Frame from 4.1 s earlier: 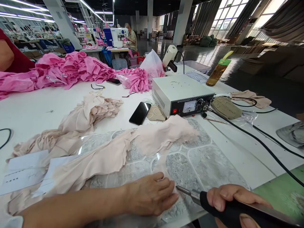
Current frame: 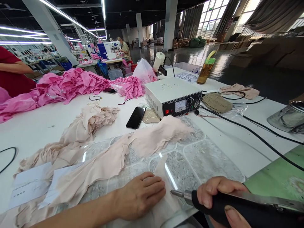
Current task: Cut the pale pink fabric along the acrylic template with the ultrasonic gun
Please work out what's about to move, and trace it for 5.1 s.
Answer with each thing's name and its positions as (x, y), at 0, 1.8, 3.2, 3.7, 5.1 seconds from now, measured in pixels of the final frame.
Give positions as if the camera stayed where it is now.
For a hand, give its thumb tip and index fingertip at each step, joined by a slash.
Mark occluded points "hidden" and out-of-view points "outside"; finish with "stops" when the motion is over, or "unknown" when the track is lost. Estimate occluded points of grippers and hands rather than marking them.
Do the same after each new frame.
black ultrasonic gun with metal tip: hidden hidden (246, 193) (226, 176) (216, 171)
pale pink fabric panel with strap: (161, 208) (164, 205) (156, 209) (151, 211) (144, 212)
left hand: (160, 199)/(167, 193) (161, 199)/(171, 190) (159, 192)/(167, 186) (158, 193)/(162, 189) (159, 192)/(165, 180)

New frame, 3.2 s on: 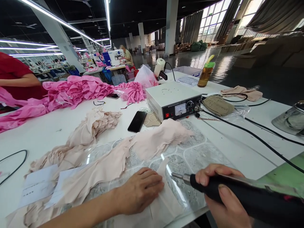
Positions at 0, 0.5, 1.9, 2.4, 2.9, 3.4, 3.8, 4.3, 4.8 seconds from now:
black ultrasonic gun with metal tip: (240, 195) (222, 179) (213, 174) (222, 177) (224, 174) (219, 172) (219, 169) (222, 167) (221, 165)
pale pink fabric panel with strap: (154, 212) (149, 215) (144, 215) (144, 212) (145, 210) (143, 211) (143, 209) (146, 206) (147, 204)
left hand: (158, 195)/(166, 190) (157, 196)/(161, 193) (158, 196)/(165, 184) (159, 195)/(165, 184) (159, 194)/(164, 186) (159, 197)/(162, 192) (159, 196)/(162, 192) (160, 195)/(162, 190) (161, 193)/(161, 190)
right hand: (221, 181)/(220, 175) (196, 165)/(197, 159) (201, 166)/(202, 161) (202, 166)/(202, 161) (202, 162)/(202, 158) (201, 161)/(202, 157) (201, 160)/(201, 156) (201, 157)/(201, 154) (201, 156)/(200, 153)

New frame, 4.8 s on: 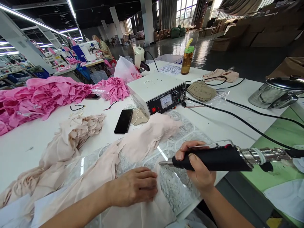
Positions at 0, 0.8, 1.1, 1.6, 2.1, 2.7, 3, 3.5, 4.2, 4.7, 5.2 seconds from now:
black ultrasonic gun with metal tip: (211, 160) (207, 159) (204, 159) (198, 169) (197, 171) (212, 193) (216, 196) (213, 192) (207, 187) (209, 185) (205, 182)
pale pink fabric panel with strap: (143, 214) (141, 214) (142, 214) (141, 217) (141, 217) (140, 219) (141, 220) (141, 221) stops
left hand: (156, 197)/(156, 193) (155, 199)/(154, 197) (155, 200)/(153, 198) (155, 202)/(151, 200) (155, 201)/(152, 199) (156, 200)/(153, 198) (157, 202)/(154, 198) (157, 201)/(158, 198) stops
right hand: (190, 153)/(190, 149) (189, 152)/(188, 148) (189, 153)/(187, 147) (191, 164)/(187, 158) (184, 165)/(184, 163) (198, 187)/(192, 183) (199, 189)/(195, 187) (201, 187)/(194, 182) (195, 182)/(191, 176) (197, 180)/(192, 175) (189, 176)/(185, 172)

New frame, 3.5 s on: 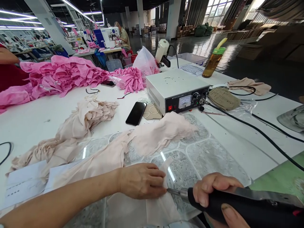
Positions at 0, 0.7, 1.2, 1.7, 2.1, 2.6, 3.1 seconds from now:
black ultrasonic gun with metal tip: (242, 205) (237, 197) (238, 196) (235, 193) (232, 193) (231, 197) (234, 203)
right hand: (227, 196)/(218, 189) (222, 189)/(216, 182) (221, 188)/(216, 181) (213, 181)/(210, 176) (209, 183)/(209, 183) (213, 187)/(210, 185) (218, 190)/(214, 186)

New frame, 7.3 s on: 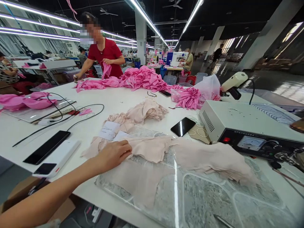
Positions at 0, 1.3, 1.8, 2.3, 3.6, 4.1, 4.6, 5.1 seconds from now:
sheer pale pink fabric piece: (214, 158) (215, 161) (196, 196) (188, 199) (192, 199) (194, 197) (195, 206) (197, 206)
left hand: (131, 153)/(130, 157) (193, 173)/(189, 177) (160, 198)/(159, 204) (214, 209)/(215, 207) (214, 204)/(228, 201) (218, 206)/(231, 200) (205, 211)/(219, 215) (211, 216)/(223, 213)

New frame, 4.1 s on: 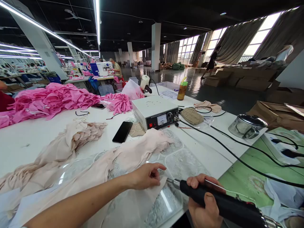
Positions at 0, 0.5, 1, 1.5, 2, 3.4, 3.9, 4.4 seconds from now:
black ultrasonic gun with metal tip: (221, 203) (232, 198) (227, 194) (228, 191) stops
sheer pale pink fabric piece: (142, 198) (141, 209) (141, 208) (141, 204) (140, 204) stops
left hand: (159, 185)/(166, 171) (152, 200)/(161, 192) (156, 200)/(163, 188) (161, 199)/(170, 184) (160, 198)/(170, 186) stops
right hand: (209, 189)/(205, 181) (228, 189)/(224, 181) (227, 187)/(223, 180) (227, 184)/(224, 178) (227, 183)/(224, 178) (227, 180)/(224, 176) (228, 181)/(226, 179) (227, 182)/(228, 180)

